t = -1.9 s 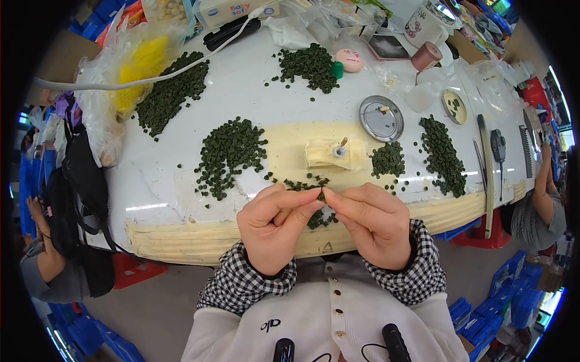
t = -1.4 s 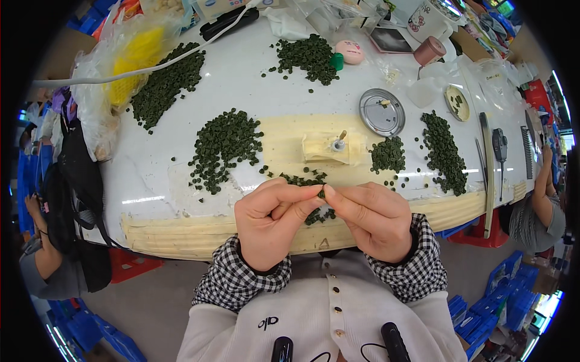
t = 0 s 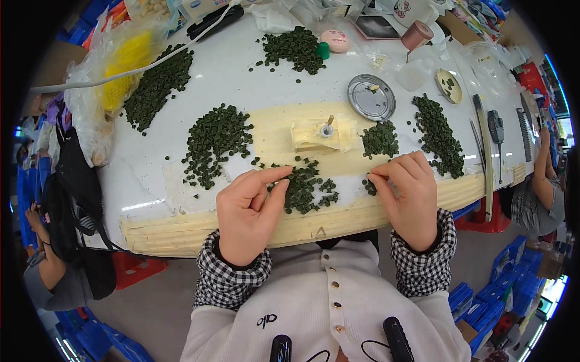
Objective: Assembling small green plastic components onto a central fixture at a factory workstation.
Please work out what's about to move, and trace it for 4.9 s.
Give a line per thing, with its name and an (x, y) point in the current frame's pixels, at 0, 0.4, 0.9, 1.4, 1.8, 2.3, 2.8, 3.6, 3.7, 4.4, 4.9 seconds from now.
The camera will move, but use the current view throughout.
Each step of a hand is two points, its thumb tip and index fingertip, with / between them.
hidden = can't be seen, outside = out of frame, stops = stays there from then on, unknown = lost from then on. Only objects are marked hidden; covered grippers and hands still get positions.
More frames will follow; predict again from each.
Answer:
small green plastic piece: hidden hidden hidden hidden (284, 171) (290, 174) (298, 179) (322, 188) (322, 188) (322, 188) (315, 181)
small green plastic piece: hidden hidden hidden hidden (355, 175) (351, 180) (348, 184) (329, 189) (328, 189) (326, 189) (318, 182)
left hand: (280, 187)/(285, 171) (238, 165)/(250, 147) (246, 164)/(273, 156) (269, 166)/(294, 157) (274, 170)/(292, 156) (277, 173)/(296, 162) (286, 184)/(300, 164) (315, 198)/(315, 183) (315, 198)/(316, 184) (316, 197)/(316, 186) (309, 193)/(307, 173)
right hand: (377, 178)/(383, 174) (369, 178)/(375, 175) (361, 170)/(368, 167) (362, 180)/(354, 169) (366, 172)/(347, 167) (360, 178)/(347, 170) (354, 186)/(344, 174) (333, 197)/(328, 182) (333, 197)/(328, 182) (330, 197)/(326, 181) (327, 202)/(321, 180)

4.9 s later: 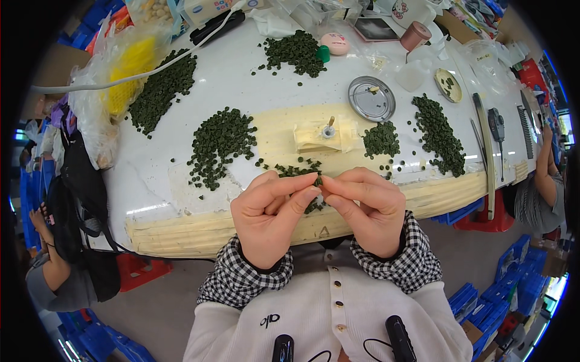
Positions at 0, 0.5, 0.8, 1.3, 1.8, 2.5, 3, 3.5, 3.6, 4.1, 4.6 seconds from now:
thin glue needle with tan handle: (331, 123) (331, 123) (331, 123) (331, 123) (331, 123) (331, 123) (338, 155) (329, 160) (329, 160) (336, 121) (326, 127)
small green plastic piece: (317, 181) (317, 183) (318, 184) (315, 181) (312, 179) (310, 176) (309, 176) (312, 177) (312, 177) (309, 177) (301, 176)
small green plastic piece: (320, 182) (320, 184) (320, 185) (317, 182) (314, 180) (312, 176) (311, 177) (314, 178) (314, 178) (310, 178) (303, 177)
right hand: (329, 201)/(323, 180) (328, 204)/(321, 183) (330, 206)/(322, 185) (328, 201)/(321, 180) (327, 200)/(317, 178) (342, 125)/(346, 113) (348, 150)/(356, 138) (323, 163)/(330, 155) (324, 164)/(328, 154) (338, 124)/(347, 117) (338, 172)/(332, 148)

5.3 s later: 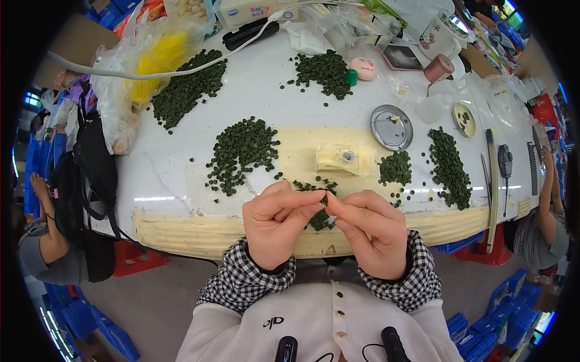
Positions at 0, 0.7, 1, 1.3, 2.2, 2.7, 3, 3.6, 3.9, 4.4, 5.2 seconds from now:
small green plastic piece: hidden hidden hidden hidden hidden hidden (374, 197) (356, 203) (355, 205) (351, 205) (344, 206)
left hand: (317, 206)/(319, 191) (319, 206)/(320, 191) (319, 207)/(320, 192) (319, 208)/(321, 195) (256, 180)/(265, 167) (267, 186)/(284, 181) (278, 190)/(297, 173) (307, 197)/(325, 192) (313, 197)/(330, 188) (320, 205)/(332, 193) (331, 217)/(333, 201)
right hand: (338, 222)/(329, 197) (341, 222)/(333, 196) (341, 222)/(332, 197) (341, 223)/(332, 198) (378, 212)/(382, 204) (373, 206)/(379, 201) (377, 205)/(383, 203) (365, 210)/(364, 198) (358, 213)/(357, 200) (353, 214)/(354, 201) (347, 215)/(350, 203)

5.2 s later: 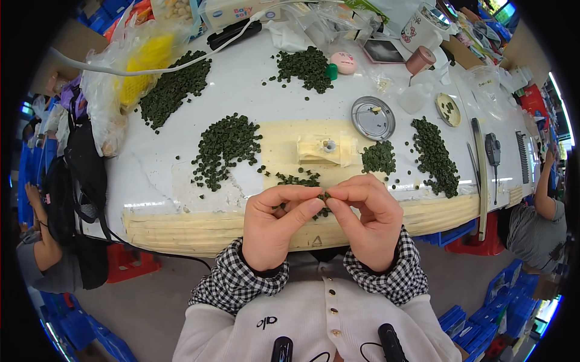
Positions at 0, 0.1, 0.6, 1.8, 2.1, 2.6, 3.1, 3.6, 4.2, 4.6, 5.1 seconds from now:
thin glue needle with tan handle: (330, 142) (330, 142) (330, 142) (330, 142) (330, 142) (330, 142) (330, 142) (328, 140) (329, 175) (327, 176) (339, 133)
small green plastic piece: (322, 196) (322, 194) (319, 192) (317, 191) (316, 188) (316, 191) (312, 184) stops
small green plastic piece: (326, 195) (326, 193) (321, 193) (319, 192) (319, 189) (318, 191) (314, 185) stops
left hand: (314, 207)/(315, 191) (315, 203)/(315, 188) (313, 198)/(315, 185) (306, 199)/(309, 184) (307, 197)/(309, 182) (307, 199)/(307, 186) (302, 195)/(302, 180) (303, 194)/(302, 180) unknown
right hand: (331, 205)/(332, 192) (330, 204)/(331, 191) (330, 207)/(327, 191) (329, 208)/(324, 189) (330, 205)/(324, 186) (326, 207)/(320, 186) (345, 178)/(347, 149) (338, 148)/(341, 137) (331, 175)/(334, 165) (329, 175)/(334, 169) (348, 133)/(351, 127)

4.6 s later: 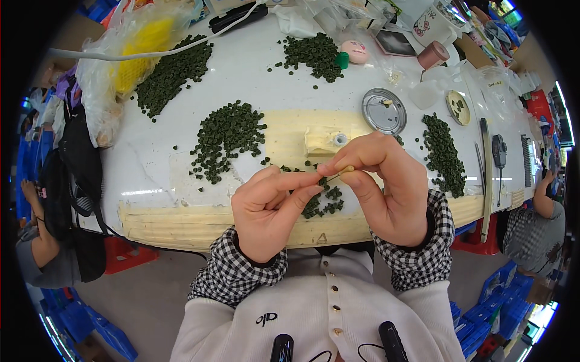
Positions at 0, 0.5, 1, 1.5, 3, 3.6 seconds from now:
thin glue needle with tan handle: (339, 174) (351, 127) (341, 131) stops
small green plastic piece: (323, 182) (319, 180) (315, 178) (317, 181) (314, 190) (327, 195)
small green plastic piece: (324, 183) (321, 181) (316, 179) (319, 181) (316, 191) (329, 196)
left hand: (312, 191)/(311, 176) (309, 188)/(309, 172) (306, 187)/(306, 170) (308, 187)/(310, 172) (308, 198)/(307, 182) (312, 206)/(318, 182)
right hand: (341, 173)/(347, 166) (361, 127)/(365, 121) (355, 176)/(350, 150) (337, 206)/(325, 178) (358, 201)/(360, 186) (335, 200)/(340, 191)

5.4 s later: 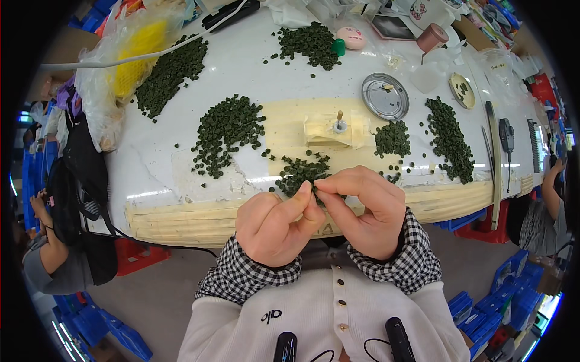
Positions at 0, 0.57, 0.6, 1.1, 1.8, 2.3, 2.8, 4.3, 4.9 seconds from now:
small green plastic piece: (315, 188) (326, 183) (326, 183) (325, 187) (326, 186) hidden hidden hidden hidden
small green plastic piece: hidden hidden hidden hidden hidden hidden hidden (335, 183) (351, 182)
left hand: (300, 195)/(305, 186) (311, 191)/(312, 177) (312, 192)/(311, 177) (315, 193)/(310, 178) (315, 192)/(312, 176) (301, 183)/(299, 171) (239, 162)/(250, 143) (307, 184)/(320, 171) (316, 198)/(320, 179)
right hand: (325, 195)/(324, 182) (335, 187)/(331, 173) (335, 188)/(331, 174) (336, 190)/(328, 175) (336, 190)/(331, 175) (390, 171)/(393, 163) (377, 174)/(382, 170) (342, 195)/(339, 177) (358, 185)/(343, 170)

